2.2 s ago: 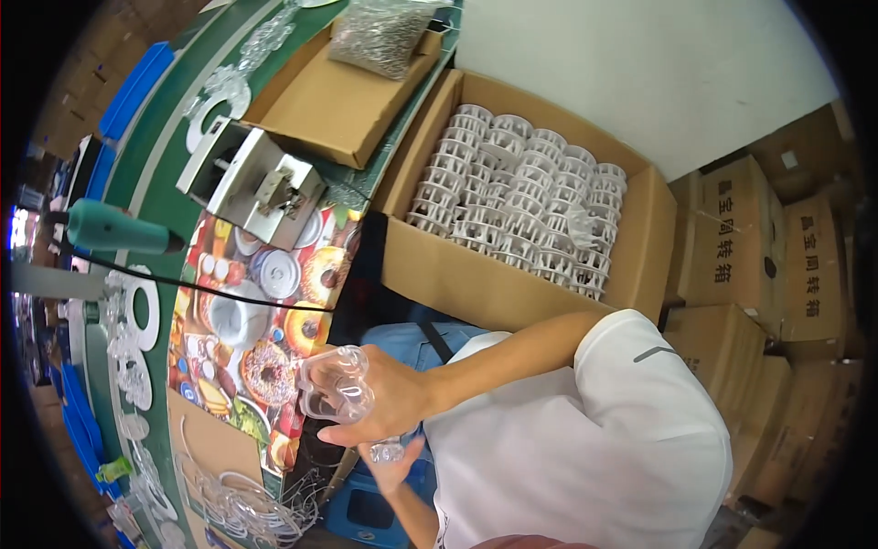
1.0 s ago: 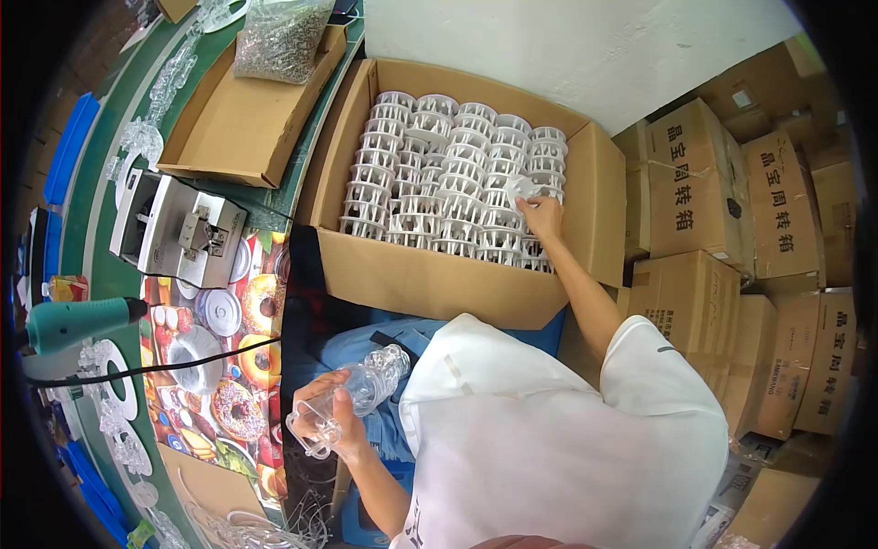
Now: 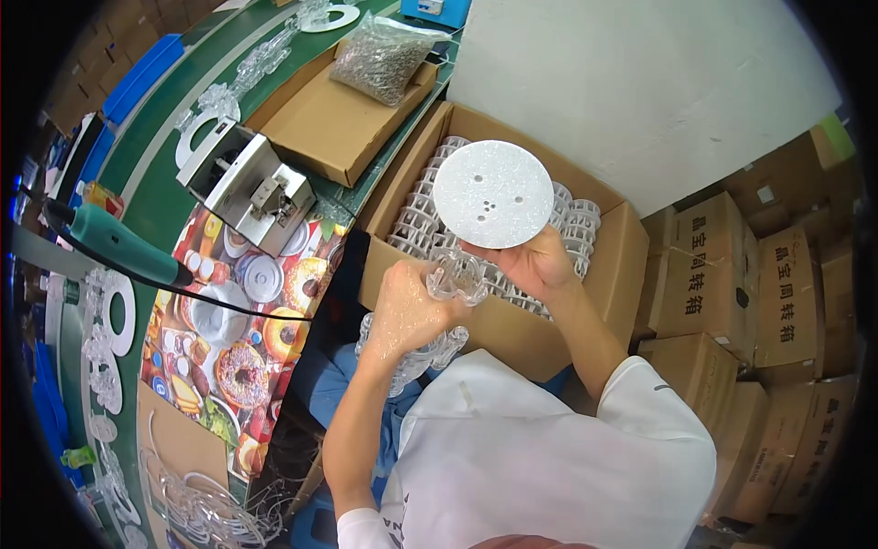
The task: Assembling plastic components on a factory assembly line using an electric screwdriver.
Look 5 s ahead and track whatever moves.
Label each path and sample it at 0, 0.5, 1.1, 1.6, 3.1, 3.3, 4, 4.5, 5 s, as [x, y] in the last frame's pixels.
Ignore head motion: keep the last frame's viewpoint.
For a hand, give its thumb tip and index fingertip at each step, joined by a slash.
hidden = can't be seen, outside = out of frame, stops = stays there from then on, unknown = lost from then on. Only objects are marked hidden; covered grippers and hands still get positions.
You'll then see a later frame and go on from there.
clear plastic lamp body: [429, 323] [415, 343] [407, 371] hidden [187, 338] [198, 330] [214, 345] [213, 351] [218, 345]
white round base with pegs: [492, 194] [450, 230] [421, 286] [338, 374] [112, 338] [119, 319] [139, 315] [139, 315] [143, 309]
teal electric screwdriver: [123, 244] [123, 244] [123, 244] [123, 244] [230, 136] [228, 134] hidden hidden hidden
left hand: [455, 308]/[447, 294] [455, 312]/[450, 300] [454, 322]/[455, 282] [358, 383]/[355, 318] [138, 311]/[135, 305] [152, 305]/[138, 288] [195, 288]/[132, 286] [181, 296]/[148, 277] [202, 289]/[135, 289]
right hand: [518, 218]/[490, 185] [495, 234]/[472, 218] [470, 255]/[476, 256] [380, 194]/[343, 135] [209, 154]/[205, 124] [207, 157]/[202, 123] unknown

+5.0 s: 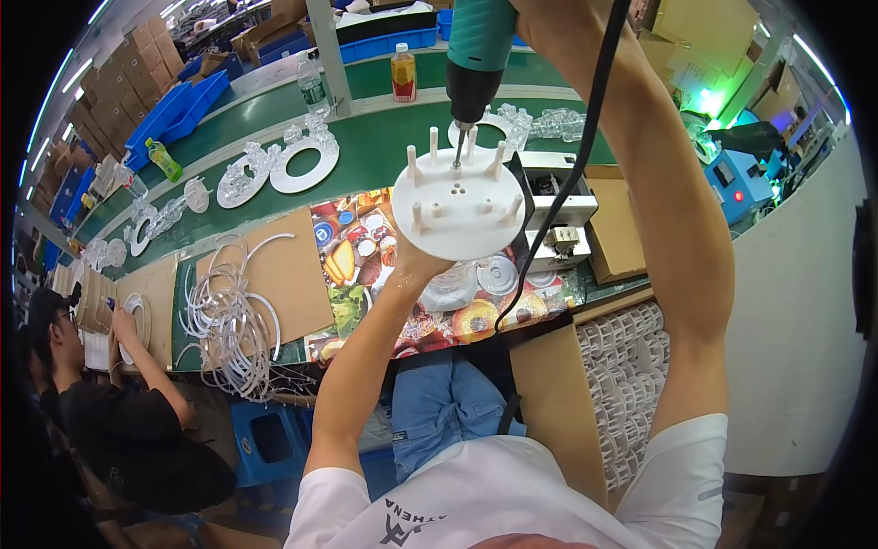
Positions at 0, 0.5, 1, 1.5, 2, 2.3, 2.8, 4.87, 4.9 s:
white round base with pegs: [458, 203] [441, 199] [428, 198] [439, 191] [449, 202] [456, 199] stops
teal electric screwdriver: [479, 41] [590, 66] [621, 193] [641, 181] [604, 57] [545, 45] [529, 57] [593, 72] [551, 60]
left hand: [474, 236]/[440, 178] [460, 223]/[447, 178] [446, 217]/[436, 184] [455, 216]/[440, 177] [470, 231]/[425, 177] [471, 230]/[438, 178] [469, 232]/[439, 181] [467, 226]/[428, 171] [464, 225]/[425, 172]
right hand: outside outside [595, 184]/[613, 160] [609, 172]/[625, 147] unknown

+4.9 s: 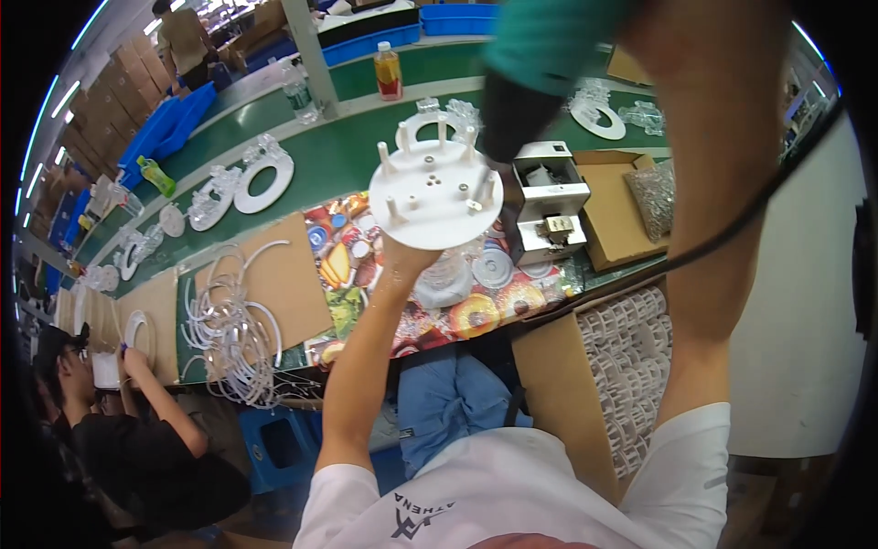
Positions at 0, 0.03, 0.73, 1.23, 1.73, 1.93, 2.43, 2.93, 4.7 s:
clear plastic lamp body: [446, 269] [447, 269] [436, 274] [438, 270] [373, 158] [331, 128] [313, 148] [317, 149] [305, 162]
white round base with pegs: [435, 194] [438, 193] [427, 199] [426, 192] [312, 68] [266, 50] [375, 142] [386, 129] [376, 158]
teal electric screwdriver: [542, 55] [500, 48] [358, 75] [367, 67] [613, 212] [616, 216] [615, 218] [597, 199] [509, 173]
left hand: [450, 221]/[406, 170] [447, 221]/[404, 171] [446, 221]/[423, 178] [449, 208]/[415, 165] [368, 82]/[341, 57] [313, 61]/[307, 54] [356, 142]/[357, 130] [364, 136]/[364, 126] [455, 147]/[463, 113]

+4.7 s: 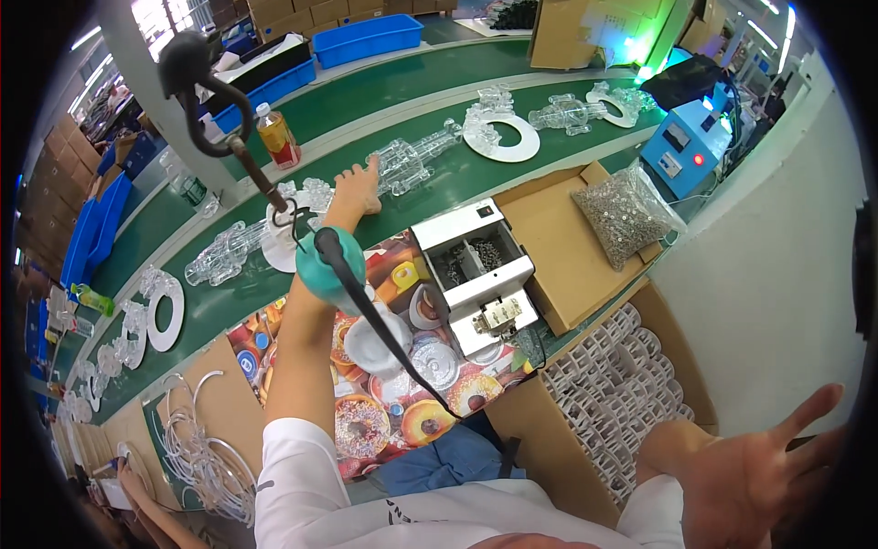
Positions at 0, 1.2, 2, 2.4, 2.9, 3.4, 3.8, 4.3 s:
clear plastic lamp body: [409, 161] [409, 477] [449, 459] [447, 511] [419, 520] [438, 513] [432, 513] [423, 511]
left hand: [370, 204]/[371, 159] [412, 518]/[366, 493] [443, 511]/[406, 488] outside/[365, 520] [443, 529]/[415, 500] [425, 506]/[410, 489] [416, 509]/[397, 495] [414, 507]/[397, 492]

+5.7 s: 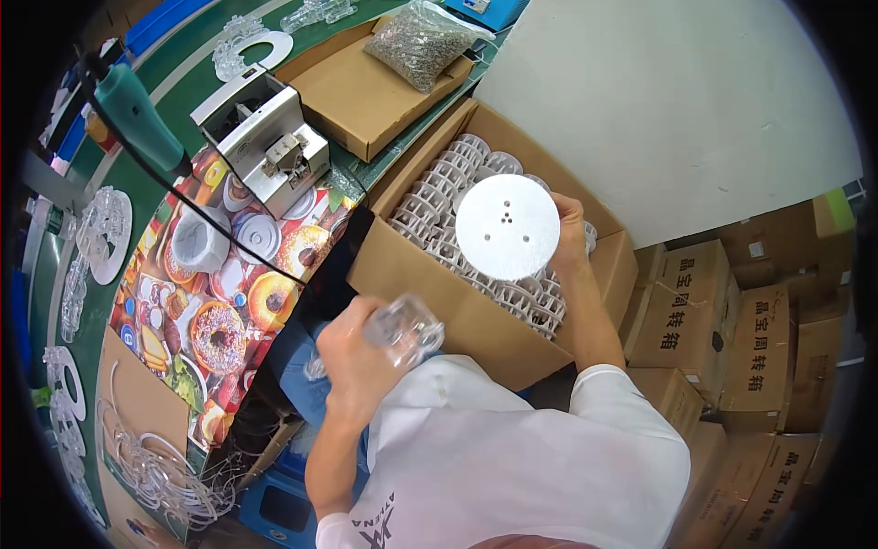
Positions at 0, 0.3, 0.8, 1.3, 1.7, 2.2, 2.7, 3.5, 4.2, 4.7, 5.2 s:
teal electric screwdriver: [140, 118] [140, 118] [140, 118] [140, 118] [140, 118] [140, 118] [129, 161] [300, 57] [282, 70] hidden hidden
clear plastic lamp body: [384, 338] [394, 314] [387, 327] [383, 335] [371, 343] [271, 369] [108, 396] [156, 259] [191, 281] [194, 293] [194, 290]
white round base with pegs: [508, 226] [519, 272] [469, 286] [445, 291] [428, 296] [329, 360] hidden [83, 229] [116, 244] [121, 245] [124, 238]
left hand: [404, 329]/[385, 308] [426, 305]/[412, 285] [442, 315]/[430, 308] [430, 322]/[415, 307] [428, 317]/[417, 304] [326, 352]/[324, 293] [61, 408]/[48, 375] [133, 213]/[108, 188] [160, 240]/[131, 217] [180, 236]/[111, 232] [183, 225]/[118, 211]
right hand: [529, 211]/[525, 193] [519, 232]/[512, 218] [470, 237]/[462, 226] [449, 242]/[437, 233] [437, 243]/[429, 231] [325, 109]/[309, 48] [115, 207]/[112, 164] [253, 84]/[267, 28] [242, 84]/[253, 48] unknown

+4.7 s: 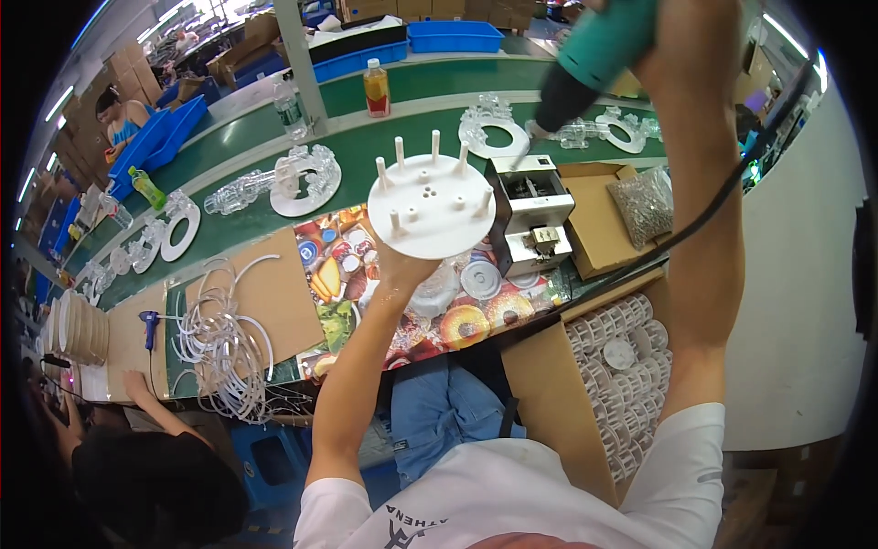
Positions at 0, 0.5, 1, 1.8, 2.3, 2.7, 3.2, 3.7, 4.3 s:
teal electric screwdriver: [593, 58] [445, 36] [420, 56] [650, 149] [588, 184] [626, 172] [591, 177] [582, 180] [595, 184]
clear plastic lamp body: [434, 277] [436, 276] [433, 275] [437, 260] stops
white round base with pegs: [431, 205] [442, 203] [436, 201] [415, 189] [403, 201] [415, 193] [412, 192] [404, 191] [403, 191]
left hand: [450, 234]/[402, 183] [462, 230]/[418, 176] [460, 229]/[412, 176] [435, 218]/[423, 185] [424, 224]/[410, 190] [437, 221]/[426, 189] [435, 221]/[423, 190] stops
right hand: outside outside outside [611, 127]/[633, 93] [565, 179]/[580, 160] [597, 159]/[611, 129] [569, 170]/[579, 159] [560, 175]/[569, 167] [570, 181]/[585, 160]

